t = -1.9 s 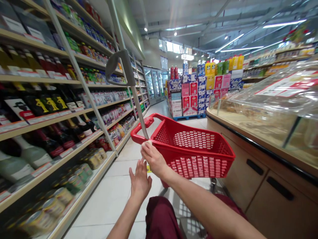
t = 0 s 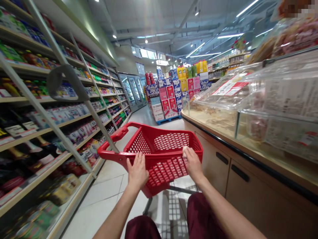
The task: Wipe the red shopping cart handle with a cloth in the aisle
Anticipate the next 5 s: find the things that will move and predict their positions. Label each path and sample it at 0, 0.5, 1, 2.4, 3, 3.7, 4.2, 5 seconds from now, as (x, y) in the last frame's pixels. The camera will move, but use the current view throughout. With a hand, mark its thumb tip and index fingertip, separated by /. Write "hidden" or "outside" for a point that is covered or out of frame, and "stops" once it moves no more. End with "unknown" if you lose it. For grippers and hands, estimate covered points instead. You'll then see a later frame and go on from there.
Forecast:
small white cloth: (185, 151) (192, 151) (191, 152) (148, 160) (140, 156) (173, 146) (196, 147) (193, 159)
left hand: (144, 169)/(144, 154) (147, 172)/(146, 156) (148, 172)/(146, 157) (133, 174)/(132, 159) (118, 185)/(121, 170) (137, 160)/(138, 146) (138, 161)/(137, 148) (139, 160)/(137, 149)
right hand: (189, 159)/(183, 148) (196, 159)/(189, 149) (194, 160)/(187, 150) (158, 169)/(148, 157) (142, 157)/(137, 157) (178, 152)/(171, 145) (199, 157)/(193, 149) (196, 155)/(197, 152)

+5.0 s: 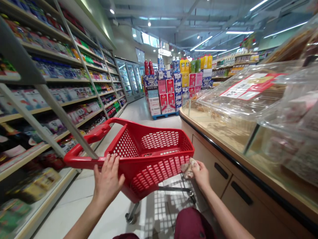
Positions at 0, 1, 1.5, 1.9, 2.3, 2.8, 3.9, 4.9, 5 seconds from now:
small white cloth: (189, 169) (177, 195) (185, 173) (175, 169) (170, 173) (159, 163) (133, 162) (114, 178) (114, 161)
left hand: (122, 171)/(122, 156) (176, 183)/(179, 192) (132, 165)/(133, 150) (134, 169)/(134, 153) (134, 174)/(134, 156) (134, 175)/(135, 156) (115, 175)/(120, 158) (92, 176)/(96, 154) (93, 175)/(95, 154)
right hand: (192, 165)/(193, 160) (181, 195)/(174, 192) (187, 173)/(180, 169) (178, 173)/(171, 168) (174, 177)/(164, 172) (164, 178)/(155, 171) (138, 177)/(128, 171) (112, 186)/(106, 183) (115, 178)/(108, 173)

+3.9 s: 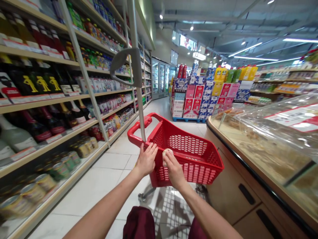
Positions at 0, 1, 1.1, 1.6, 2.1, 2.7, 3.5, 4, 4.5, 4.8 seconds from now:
small white cloth: (167, 155) (152, 162) (155, 149) (168, 158) (178, 152) (220, 166) (205, 161) (212, 162) (216, 164) (201, 158)
left hand: (155, 160)/(160, 149) (139, 154)/(143, 139) (140, 154)/(143, 139) (144, 152)/(145, 140) (157, 157)/(159, 144) (167, 164)/(170, 151) (168, 164)/(170, 151) (168, 166)/(172, 153) (171, 168)/(173, 154) (173, 167)/(174, 154)
right hand: (169, 168)/(163, 161) (151, 167)/(147, 163) (155, 162)/(151, 156) (174, 166)/(167, 158) (186, 161)/(179, 152) (216, 169)/(212, 160) (210, 170)/(204, 159) (212, 169)/(207, 159) (210, 171)/(206, 160) (204, 164)/(198, 156)

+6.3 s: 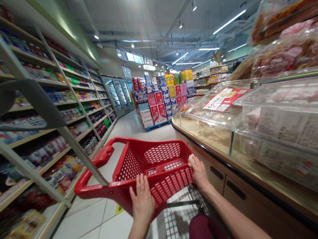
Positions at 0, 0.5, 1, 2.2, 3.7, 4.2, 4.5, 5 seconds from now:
small white cloth: (191, 160) (184, 161) (178, 163) (185, 163) (167, 169) (170, 167) (170, 168) (155, 174)
left hand: (148, 194)/(145, 177) (150, 194)/(145, 177) (149, 194)/(146, 177) (150, 196)/(146, 177) (150, 198)/(148, 178) (151, 194)/(148, 177) (130, 198)/(129, 179) (103, 207)/(101, 186)
right hand: (192, 169)/(185, 161) (189, 171)/(182, 163) (186, 171)/(178, 163) (186, 171)/(179, 163) (173, 179)/(163, 170) (172, 175)/(163, 167) (172, 175)/(163, 168) (159, 181)/(148, 173)

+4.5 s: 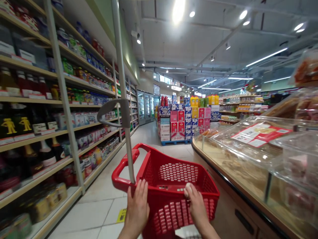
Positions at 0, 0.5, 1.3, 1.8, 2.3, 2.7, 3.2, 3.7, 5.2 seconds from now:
small white cloth: (188, 189) (173, 189) (132, 173) (130, 165) (132, 152) (132, 158) (132, 157) (137, 177) (165, 198)
left hand: (148, 202)/(151, 184) (129, 200)/(131, 180) (121, 201)/(128, 179) (122, 203)/(129, 179) (122, 206)/(128, 179) (122, 206)/(128, 179) (125, 203)/(128, 179) (124, 204)/(129, 180) (126, 200)/(129, 178)
right hand: (190, 199)/(181, 187) (176, 199)/(167, 185) (134, 191)/(126, 184) (133, 172)/(123, 168) (135, 164)/(125, 160) (136, 173)/(127, 168) (136, 177)/(128, 171) (139, 195)/(131, 189) (168, 214)/(161, 205)

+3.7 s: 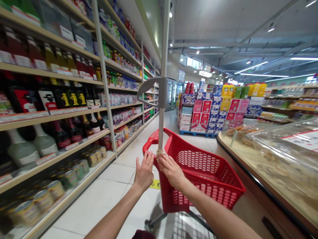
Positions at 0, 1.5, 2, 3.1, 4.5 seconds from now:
small white cloth: (161, 154) (184, 179) (200, 176) (217, 184) (224, 192)
left hand: (149, 172)/(154, 155) (151, 170)/(154, 154) (157, 171)/(160, 155) (179, 183)/(181, 167) (184, 186)/(187, 171)
right hand: (162, 169)/(156, 163) (186, 192)/(180, 183) (200, 192)/(194, 183) (221, 201)/(212, 189) (227, 205)/(219, 191)

